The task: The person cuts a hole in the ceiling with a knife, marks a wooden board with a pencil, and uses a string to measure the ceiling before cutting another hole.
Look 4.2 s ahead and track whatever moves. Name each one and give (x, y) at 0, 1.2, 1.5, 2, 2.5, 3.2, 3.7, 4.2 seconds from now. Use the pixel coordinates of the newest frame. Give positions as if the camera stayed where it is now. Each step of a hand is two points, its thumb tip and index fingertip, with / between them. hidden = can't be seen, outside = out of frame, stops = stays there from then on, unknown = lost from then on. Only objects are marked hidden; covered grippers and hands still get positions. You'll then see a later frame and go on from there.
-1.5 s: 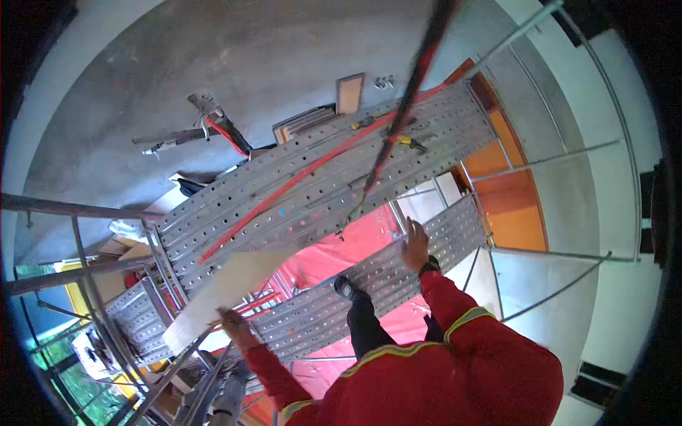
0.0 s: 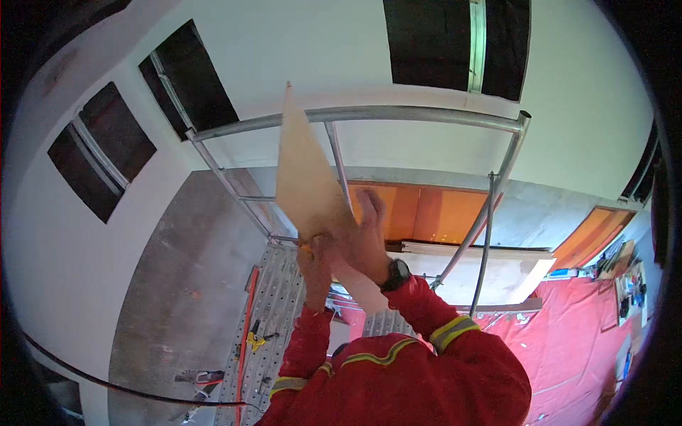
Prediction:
long wooden board: (320, 202) (318, 83) (289, 69) (317, 33) (332, 38) (328, 47) stops
yellow pencil: (306, 247) (470, 150) (446, 131) (393, 72) (349, 72) (370, 176) hidden hidden
left hand: (320, 239)/(326, 234) (232, 72)/(230, 70) (234, 56)/(228, 59) (311, 7)/(292, 10) (332, 8)/(307, 6) (324, 2)/(296, 3) stops
right hand: (330, 233)/(347, 199) (444, 143)/(448, 146) (432, 134)/(434, 136) (388, 91)/(390, 84) (350, 84)/(354, 76) (371, 172)/(372, 172) (352, 158)/(355, 154) (353, 162)/(361, 157)

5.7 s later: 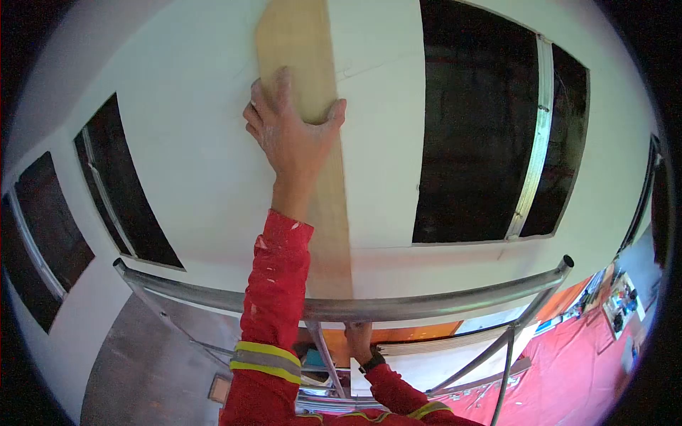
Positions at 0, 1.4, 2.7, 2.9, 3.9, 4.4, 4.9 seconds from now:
long wooden board: (325, 170) (330, 190) (174, 243) (159, 271) hidden hidden hidden
yellow pencil: hidden (356, 163) (450, 280) (488, 274) hidden hidden hidden
left hand: (338, 107)/(286, 73) (321, 94)/(282, 73) (83, 221)/(68, 237) (44, 328)/(51, 310) unknown
right hand: (350, 318)/(355, 317) (352, 165)/(347, 151) (444, 278)/(446, 266) (475, 275)/(478, 262) unknown

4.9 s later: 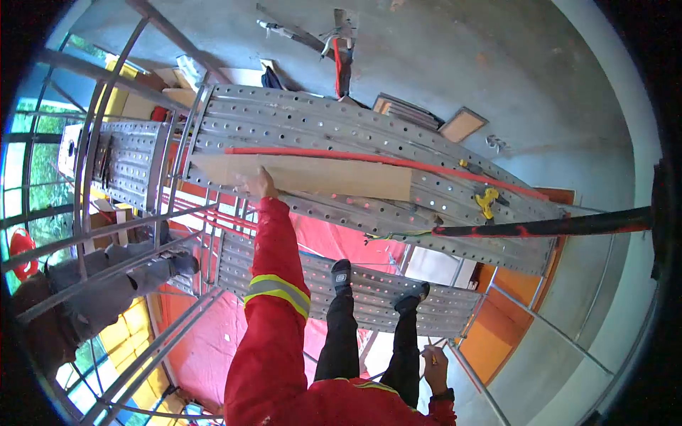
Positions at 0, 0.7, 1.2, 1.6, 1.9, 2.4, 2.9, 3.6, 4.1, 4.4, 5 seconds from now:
long wooden board: (307, 176) (336, 167) (336, 167) (336, 167) (336, 167) (336, 167) (336, 167) hidden hidden hidden hidden
yellow pencil: hidden (449, 262) (439, 236) (446, 241) (446, 241) (446, 241) hidden hidden hidden hidden hidden
saw knife with wrapped handle: (426, 216) (426, 216) (426, 216) (423, 200) (450, 236) (499, 316) (532, 387) (547, 410) outside (568, 421) (570, 418)
left hand: (256, 160)/(252, 160) (367, 203)/(364, 189) (393, 209)/(399, 202) (396, 205)/(401, 199) (399, 182)/(403, 166) (389, 316)/(384, 299) (520, 374)/(523, 365) (561, 394)/(562, 392) (573, 417)/(576, 415) (582, 404)/(585, 402) (597, 390)/(598, 389)
right hand: (427, 352)/(427, 348) (460, 252)/(449, 256) (432, 231)/(426, 236) (426, 247)/(434, 246) (409, 299)/(416, 294) (446, 371)/(445, 367) (521, 385)/(520, 376) (538, 410)/(539, 404) (564, 420)/(566, 419) (576, 406)/(577, 404) (564, 420)/(569, 419)

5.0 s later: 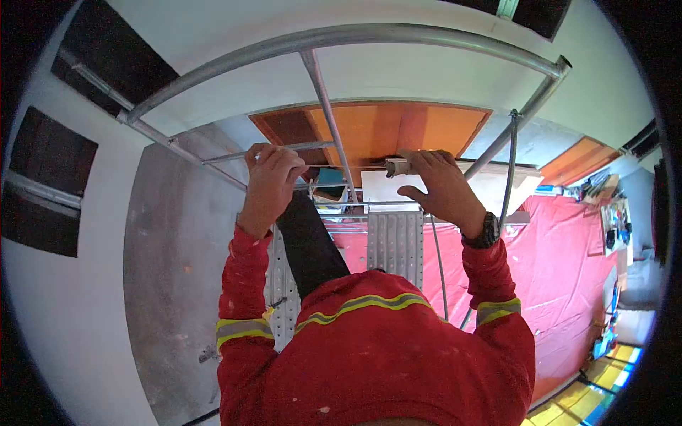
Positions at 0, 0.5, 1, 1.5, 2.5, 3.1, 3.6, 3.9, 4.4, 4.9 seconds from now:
saw knife with wrapped handle: (396, 166) (404, 149) (393, 133) (394, 137) (343, 191) (353, 181) hidden hidden hidden hidden
left hand: (303, 168)/(300, 166) (355, 137)/(351, 127) (356, 111)/(351, 104) (283, 87)/(289, 80) (295, 121)/(306, 139) (307, 106)/(323, 124) (289, 10)/(285, 16) (290, 17)/(285, 30) stops
right hand: (403, 185)/(402, 157) (404, 155)/(403, 139) (395, 142)/(390, 125) (391, 142)/(393, 125) (329, 179)/(328, 182) (346, 149)/(335, 165) unknown

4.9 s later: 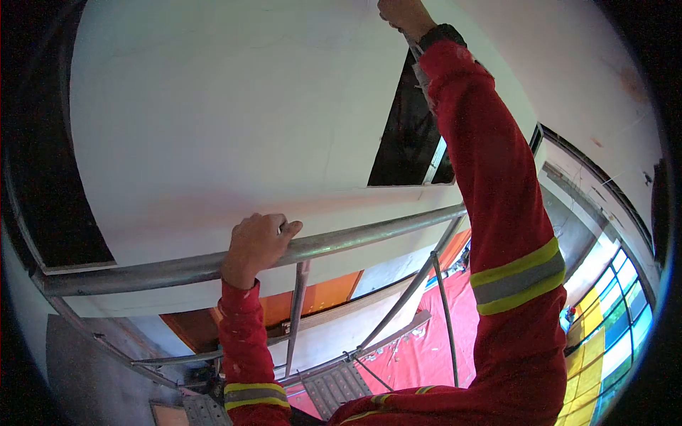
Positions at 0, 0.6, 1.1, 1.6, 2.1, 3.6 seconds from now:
saw knife with wrapped handle: (416, 55) (416, 62) (420, 59) (436, 57) (431, 59) (443, 48)
left hand: (300, 226)/(280, 235) (299, 226)/(279, 235) (300, 228)/(280, 238) (302, 232)/(282, 241) (301, 236)/(282, 243) (304, 245)/(286, 248)
right hand: outside/(382, 4) outside/(385, 0) (384, 9)/(390, 8) outside/(386, 5) outside/(380, 5) outside

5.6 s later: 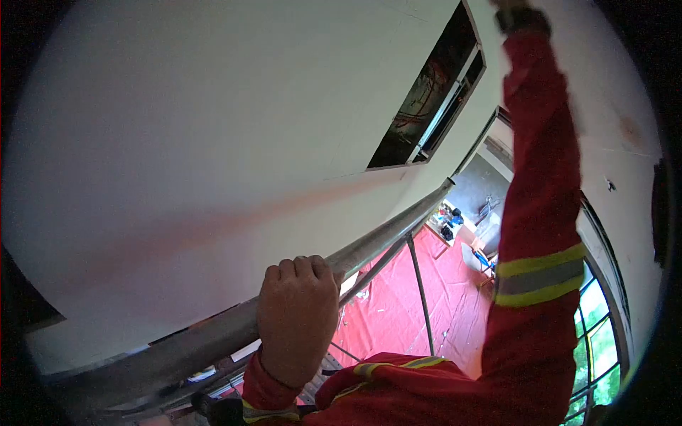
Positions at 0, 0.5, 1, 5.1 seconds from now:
saw knife with wrapped handle: (570, 106) (584, 65) hidden (566, 70)
left hand: (334, 277)/(309, 271) (333, 273)/(310, 271) (333, 270)/(309, 274) (328, 262)/(303, 267)

